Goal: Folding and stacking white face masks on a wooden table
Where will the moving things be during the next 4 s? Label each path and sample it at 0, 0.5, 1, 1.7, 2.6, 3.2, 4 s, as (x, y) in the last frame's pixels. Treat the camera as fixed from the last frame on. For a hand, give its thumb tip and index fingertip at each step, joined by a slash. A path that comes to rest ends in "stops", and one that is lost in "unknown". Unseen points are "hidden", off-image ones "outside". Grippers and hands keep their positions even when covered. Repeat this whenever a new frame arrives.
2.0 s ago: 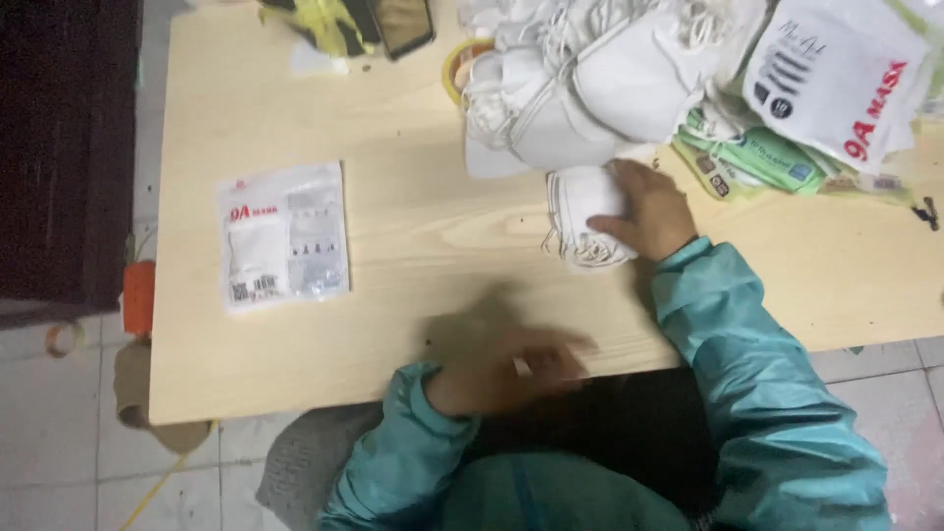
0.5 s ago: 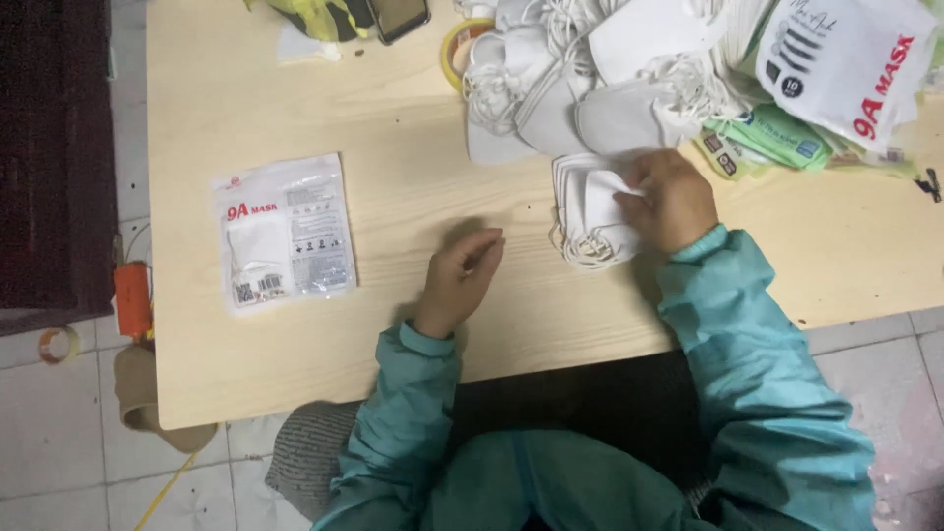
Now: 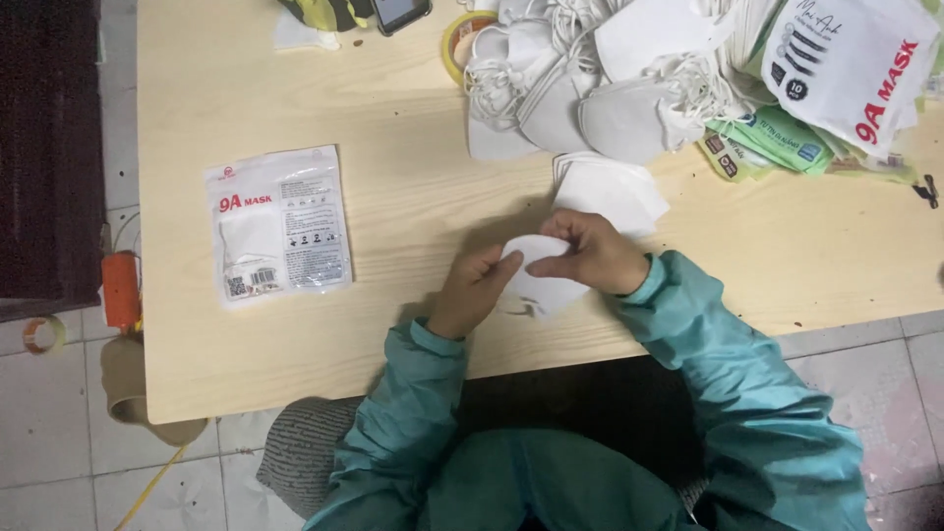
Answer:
stack of white face masks: (540, 271) (521, 258) (505, 245) (527, 281) (506, 258) (499, 255) (524, 276)
white face mask: (608, 193) (590, 204) (593, 224) (551, 279) (507, 258) (500, 255) hidden
white face mask: hidden hidden hidden (608, 192) (595, 202) (598, 214) (542, 272)
left hand: (514, 258)/(523, 264) (478, 246)/(496, 234) (461, 237)/(480, 229) (493, 258)/(515, 260) (457, 239)/(472, 233) (456, 239)/(471, 234) (488, 252)/(510, 248)
right hand: (537, 274)/(540, 244) (594, 219)/(600, 174) (595, 218)/(596, 194) (554, 262)/(549, 253) (602, 210)/(606, 170) (602, 212)/(604, 195) (544, 272)/(546, 254)

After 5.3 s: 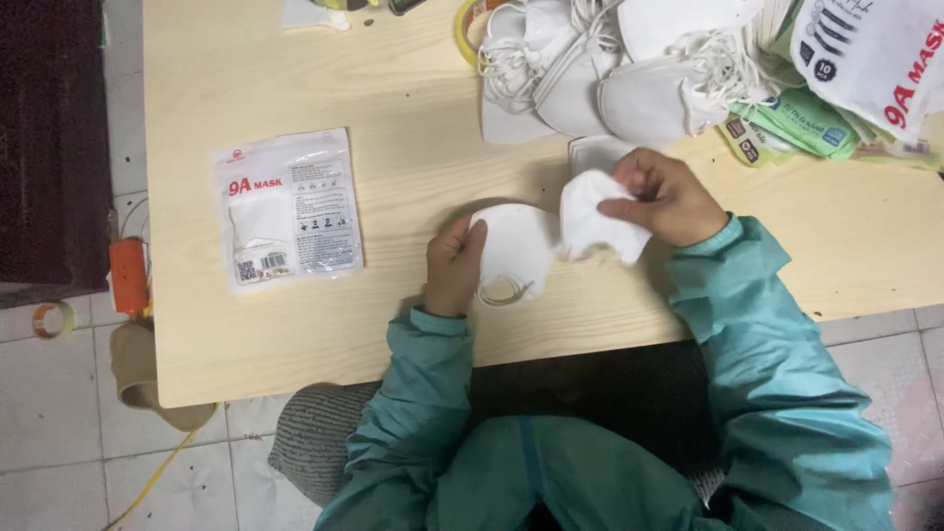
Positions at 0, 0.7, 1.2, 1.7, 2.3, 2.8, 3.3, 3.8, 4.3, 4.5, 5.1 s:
stack of white face masks: (513, 245) (529, 253) (521, 246) (512, 239) (534, 258) (522, 247) (516, 246) (511, 242) (531, 254) (533, 255) (518, 239)
white face mask: (603, 214) (538, 250) (525, 245) (513, 238) hidden hidden hidden hidden hidden hidden hidden
white face mask: hidden (625, 176) (608, 179) (608, 192) (547, 259) (525, 245) (518, 245) (512, 240) hidden hidden hidden
white face mask: hidden hidden hidden hidden (615, 176) (615, 176) (605, 182) (613, 198) (543, 252) (535, 253) (520, 237)
white face mask: hidden hidden hidden hidden hidden hidden hidden hidden (624, 171) (624, 171) (601, 181)
left hand: (475, 226)/(486, 219) (497, 227)/(513, 220) (471, 225)/(480, 215) (467, 220)/(473, 207) (499, 235)/(511, 222) (474, 226)/(481, 211) (471, 223)/(479, 208) (469, 223)/(476, 206) (492, 230)/(509, 223) (503, 236)/(513, 227) (475, 223)/(484, 212)
right hand: (603, 211)/(610, 188) (537, 246)/(547, 222) (617, 188)/(630, 152) (621, 184)/(631, 169) (550, 246)/(553, 234) (609, 197)/(619, 155) (605, 186)/(618, 153) (616, 202)/(629, 177) (548, 254)/(561, 228) (544, 255)/(554, 229) (607, 200)/(619, 160)

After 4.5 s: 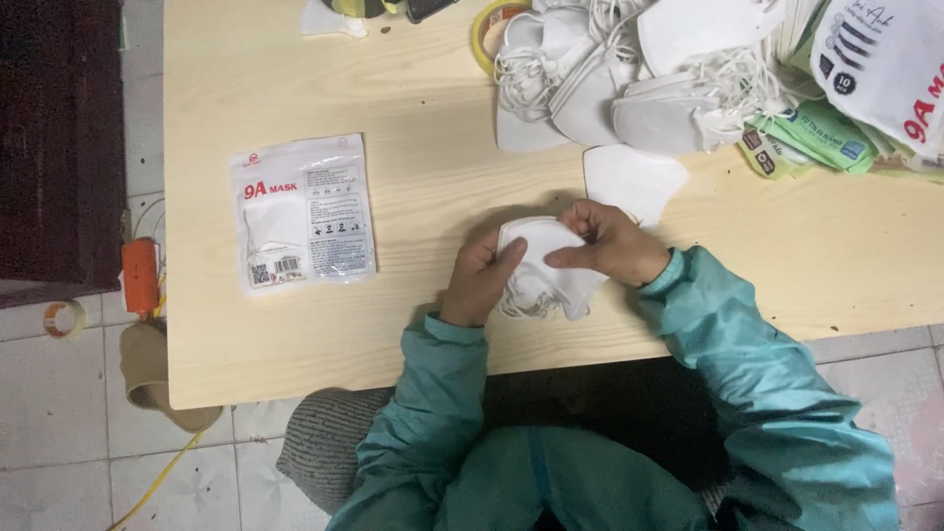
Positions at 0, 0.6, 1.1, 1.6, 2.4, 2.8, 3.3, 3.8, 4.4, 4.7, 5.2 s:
stack of white face masks: (541, 263) (526, 246) (526, 242) (528, 245) (535, 262) (543, 258) (534, 248) (493, 217) (499, 224) (506, 223) (519, 226)
white face mask: (547, 261) (532, 245) (535, 240) (537, 245) hidden hidden hidden hidden hidden hidden hidden
white face mask: (634, 180) (610, 189) (609, 192) (612, 201) (562, 252) (548, 255) (538, 245) (496, 215) (501, 221) (509, 219) (523, 222)
bundle of white face masks: (664, 117) (664, 117) (664, 117) (664, 117) (664, 117) (664, 117) (664, 117) (616, 187) (640, 173) (688, 174) (690, 170)
left hand: (512, 243)/(522, 234) (484, 229)/(492, 218) (483, 227)/(493, 217) (489, 229)/(498, 218) (502, 237)/(514, 228) (503, 238)/(518, 227) (495, 238)/(502, 219) (453, 218)/(453, 204) (458, 220)/(459, 206) (465, 225)/(467, 202) (477, 225)/(484, 204)
right hand: (552, 263)/(563, 237) (615, 208)/(628, 169) (621, 205)/(627, 153) (618, 206)/(643, 180) (568, 265)/(564, 213) (553, 265)/(559, 210) (659, 148)/(656, 77) (593, 210)/(612, 177) (632, 196)/(644, 156) (717, 177)/(716, 135) (692, 175)/(758, 117)

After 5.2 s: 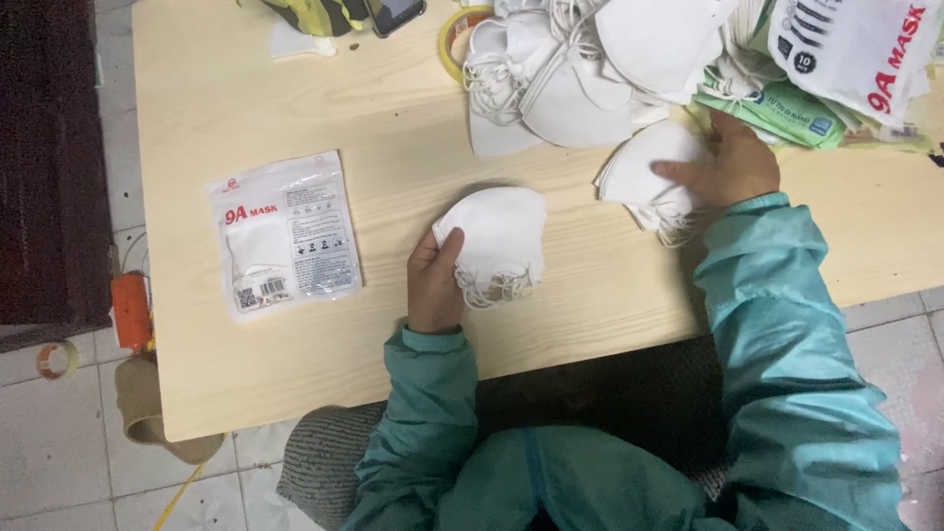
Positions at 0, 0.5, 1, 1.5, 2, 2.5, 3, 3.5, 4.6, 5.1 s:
stack of white face masks: (496, 236) (492, 237) (489, 235) (484, 235) (493, 237) (496, 236) (514, 251) (523, 255) (523, 270) (521, 263)
white face mask: (497, 232) (493, 232) (490, 231) (485, 231) (495, 232) (498, 232) (517, 248) (526, 252) hidden hidden
bundle of white face masks: (652, 170) (678, 142) (654, 176) (622, 221) stops
small bundle of white face masks: (572, 105) (572, 105) (557, 106) (523, 127) (654, 197) (645, 198) (617, 207) hidden hidden hidden
white face mask: hidden hidden hidden hidden hidden hidden (612, 201) (623, 208) (529, 270) (524, 260)
left hand: (454, 238)/(461, 217) (452, 238)/(457, 217) (450, 237)/(453, 217) (447, 238)/(449, 218) (453, 240)/(455, 216) (457, 236)/(458, 217) (476, 244)/(477, 224) (483, 253)/(490, 230) (490, 253)/(500, 242) (477, 251)/(487, 230)
right hand: (659, 174)/(716, 114) (699, 156)/(712, 112) (530, 89)/(527, 63) (581, 94)/(594, 69) (688, 160)/(686, 142) (648, 187)/(657, 158) (609, 218)/(610, 168) (635, 206)/(639, 178) (593, 218)/(601, 164) (600, 215)/(608, 178)

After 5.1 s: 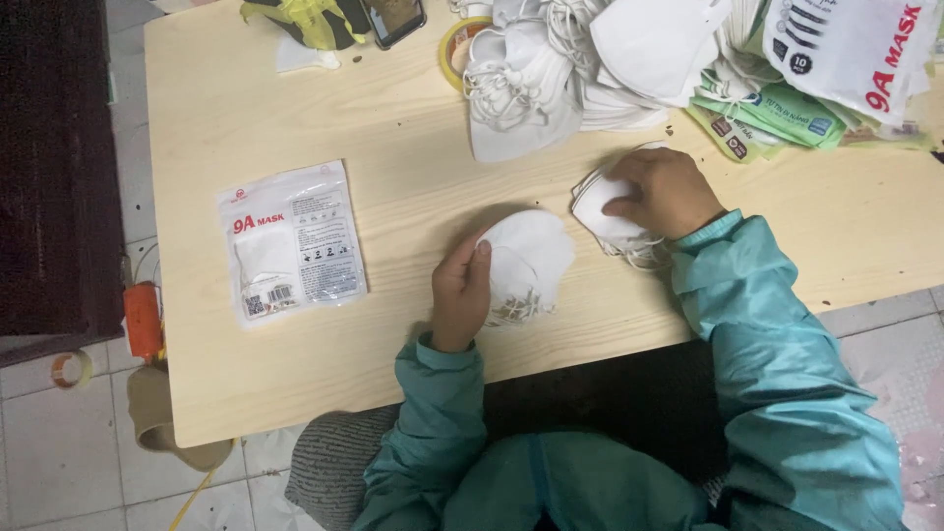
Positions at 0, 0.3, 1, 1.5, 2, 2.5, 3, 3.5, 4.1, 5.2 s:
stack of white face masks: (524, 260) (523, 263) (525, 266) (535, 273) (540, 272) (531, 272) (522, 275) (534, 276) (539, 271) (541, 271)
white face mask: (611, 204) (610, 202) (638, 202) (556, 268) (544, 268) (534, 269) (519, 272) hidden hidden hidden
white face mask: hidden hidden hidden (652, 183) (652, 183) (615, 203) (596, 253) (547, 271) stops
white face mask: hidden hidden hidden hidden hidden hidden hidden (646, 189) (612, 203) (623, 199)
left hand: (479, 249)/(490, 227) (472, 245)/(484, 232) (486, 249)/(494, 236) (489, 253)/(506, 242) stops
right hand: (604, 213)/(610, 176) (605, 212)/(614, 173) (647, 189)/(661, 173) (553, 252)/(554, 235) (567, 229)/(566, 215) (605, 207)/(613, 169) (580, 241)/(582, 216) (533, 257)/(540, 241) (599, 212)/(602, 170) (625, 189)/(628, 170)

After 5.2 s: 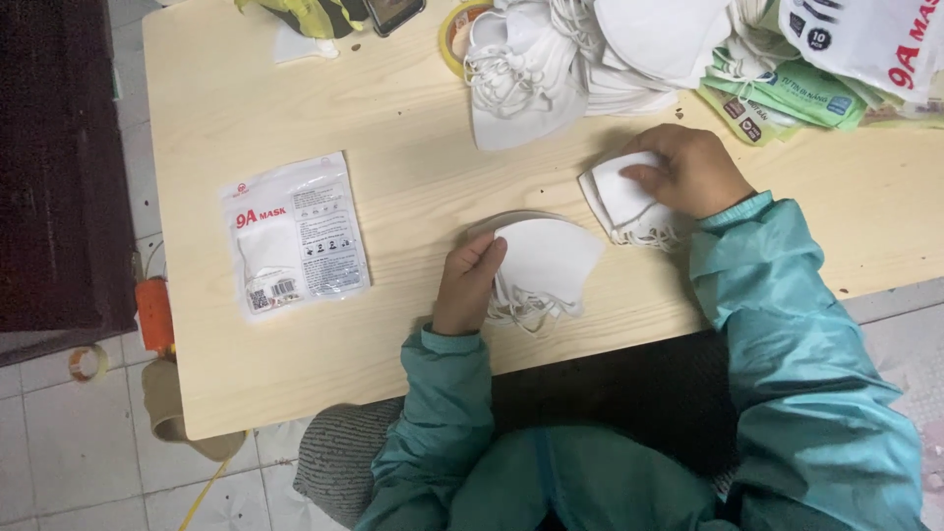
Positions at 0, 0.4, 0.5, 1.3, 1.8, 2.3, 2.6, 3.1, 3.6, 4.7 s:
white face mask: (627, 187) (623, 182) (624, 188) (549, 269) (550, 265) (536, 263) hidden hidden hidden hidden
white face mask: hidden hidden hidden (645, 180) (622, 189) (639, 220) (548, 263) (540, 265) (543, 263) (532, 260)
left hand: (491, 245)/(504, 234) (489, 244)/(501, 234) (493, 246)/(502, 234) (500, 249)/(510, 236) (496, 246)/(504, 236) (496, 246)/(503, 233) (489, 239)/(499, 225) (495, 242)/(505, 227) (496, 247)/(503, 229) (484, 244)/(481, 225)
right hand: (629, 176)/(632, 157) (633, 160)/(629, 147) (636, 158)/(631, 144) (540, 235)/(541, 222) (617, 199)/(629, 155) (639, 206)/(636, 186) (543, 244)/(546, 226) (534, 247)/(541, 230) (628, 192)/(619, 149) (641, 172)/(661, 130)

